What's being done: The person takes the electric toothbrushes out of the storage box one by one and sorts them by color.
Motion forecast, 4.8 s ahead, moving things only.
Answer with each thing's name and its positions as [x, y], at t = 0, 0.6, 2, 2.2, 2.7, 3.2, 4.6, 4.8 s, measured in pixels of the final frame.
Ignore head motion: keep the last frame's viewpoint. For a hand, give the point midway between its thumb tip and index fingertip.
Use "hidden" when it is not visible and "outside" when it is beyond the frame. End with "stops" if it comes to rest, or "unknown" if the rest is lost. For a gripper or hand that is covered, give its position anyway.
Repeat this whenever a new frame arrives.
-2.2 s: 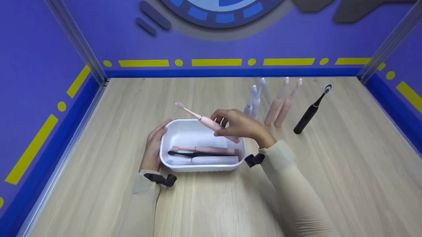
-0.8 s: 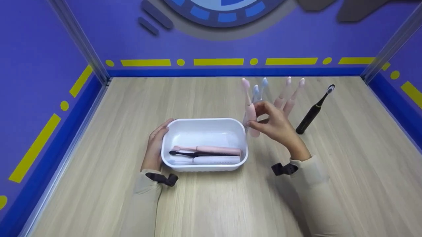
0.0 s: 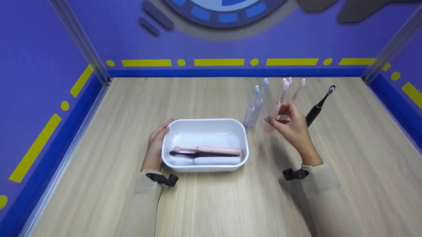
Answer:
pink electric toothbrush: [276, 109] [280, 113] [285, 114] stops
right hand: [274, 117] [279, 120] [284, 119] [284, 120] [283, 119] [284, 119] [290, 120] [289, 121]

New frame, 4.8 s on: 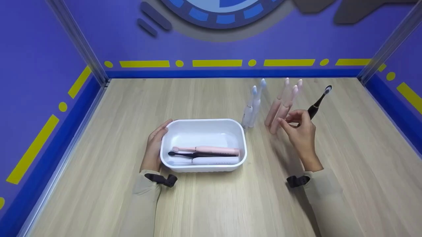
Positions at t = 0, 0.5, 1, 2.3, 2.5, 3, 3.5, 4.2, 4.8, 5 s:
right hand: [287, 120] [282, 121] [274, 121] [237, 128] [232, 131] [222, 137] [217, 140] [209, 145] [207, 147] [208, 150]

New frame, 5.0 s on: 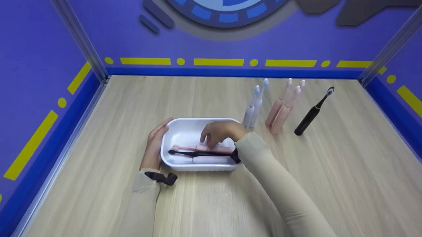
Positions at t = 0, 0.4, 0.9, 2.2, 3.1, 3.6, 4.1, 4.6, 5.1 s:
pink electric toothbrush: [206, 149] [207, 149] [207, 147] [207, 145] [207, 144] [206, 142] [206, 140] [206, 138] [208, 135]
right hand: [208, 149] [208, 152] [208, 151] [210, 149] [210, 147] [209, 145] [208, 143] [208, 140] [210, 139]

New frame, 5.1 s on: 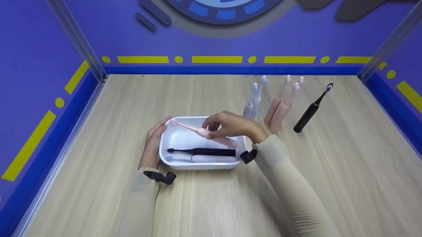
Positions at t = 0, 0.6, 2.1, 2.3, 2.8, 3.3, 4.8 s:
pink electric toothbrush: [206, 134] [212, 129] [252, 113] [256, 114] [268, 116] [279, 117] [291, 115]
right hand: [208, 137] [215, 132] [256, 116] [259, 118] [271, 120] [282, 120] [293, 118]

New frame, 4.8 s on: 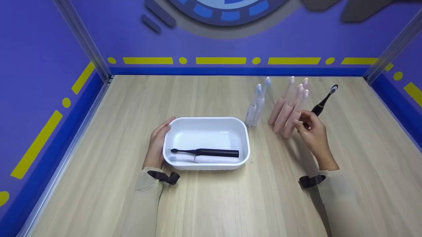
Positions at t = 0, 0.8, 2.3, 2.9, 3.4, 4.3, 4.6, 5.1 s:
right hand: [297, 120] [297, 118] [298, 119] [298, 119] [302, 118] [308, 121] [302, 123] [284, 127]

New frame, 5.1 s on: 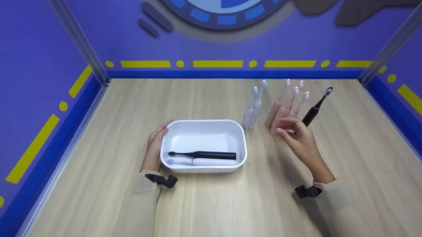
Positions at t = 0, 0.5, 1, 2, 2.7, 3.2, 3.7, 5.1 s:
right hand: [281, 129] [261, 132] [240, 130] [217, 145] [213, 145] [210, 147] [207, 153] [210, 158]

